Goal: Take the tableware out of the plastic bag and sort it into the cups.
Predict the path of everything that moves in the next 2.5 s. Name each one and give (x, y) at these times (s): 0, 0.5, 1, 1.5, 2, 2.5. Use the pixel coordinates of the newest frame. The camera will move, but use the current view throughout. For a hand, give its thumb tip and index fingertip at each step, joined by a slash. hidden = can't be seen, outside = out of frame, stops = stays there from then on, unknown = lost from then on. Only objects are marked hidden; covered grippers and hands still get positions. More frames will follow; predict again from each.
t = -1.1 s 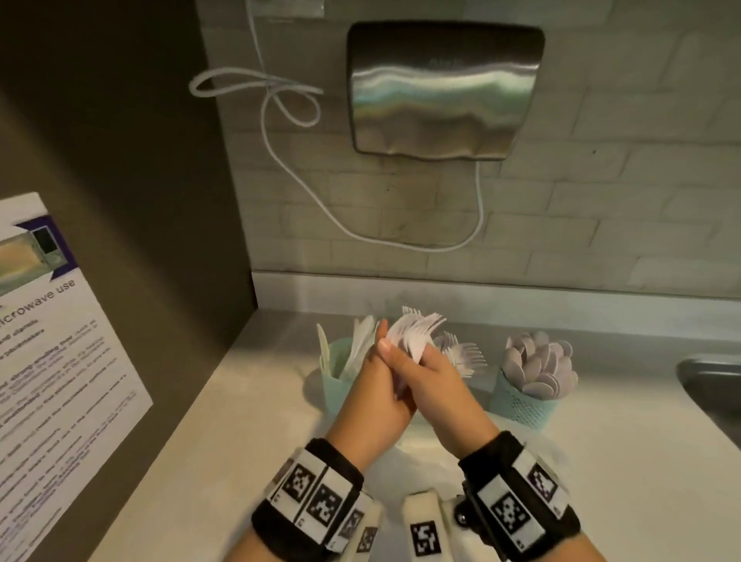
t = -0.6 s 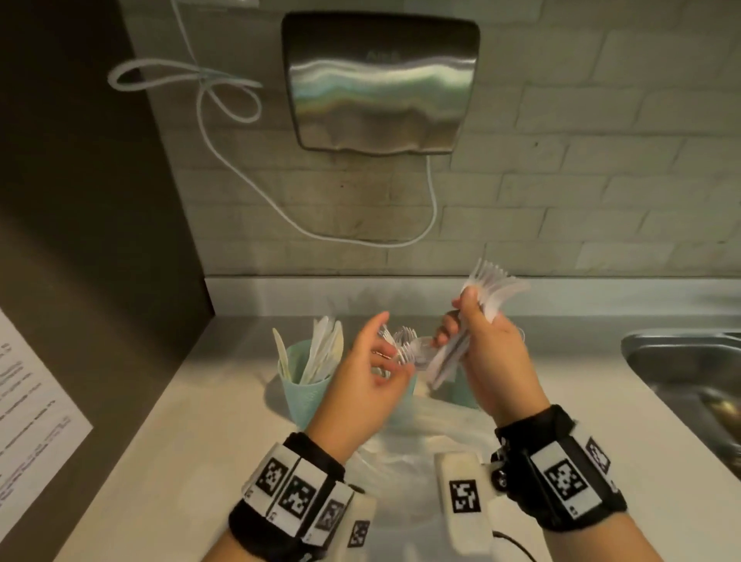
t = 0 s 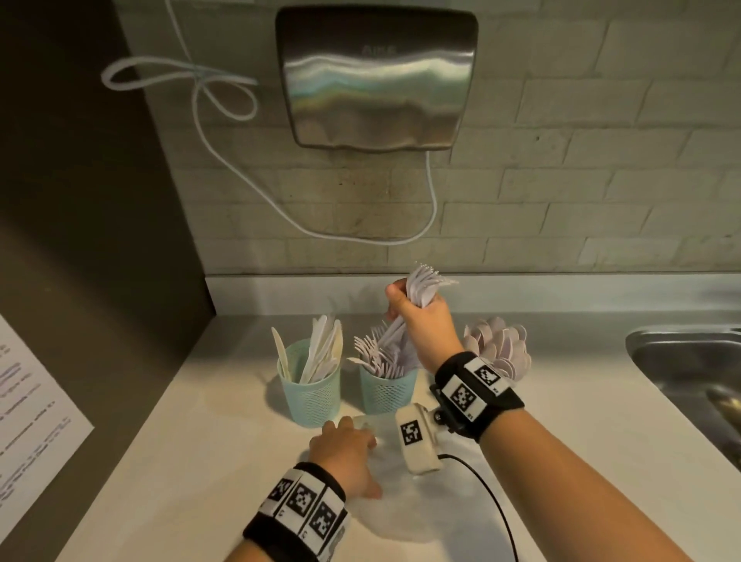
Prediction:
bunch of white plastic forks: (413, 304) (407, 312) (430, 296) (396, 332) (386, 355) (386, 355)
left hand: (381, 490)/(374, 442) (366, 503)/(374, 453) (368, 496)/(370, 459) (371, 504)/(367, 463) stops
right hand: (390, 289)/(393, 300) (382, 304)/(382, 312) (400, 280)/(400, 281) (365, 334)/(378, 303) (355, 326)/(366, 296) (372, 339)/(378, 317)

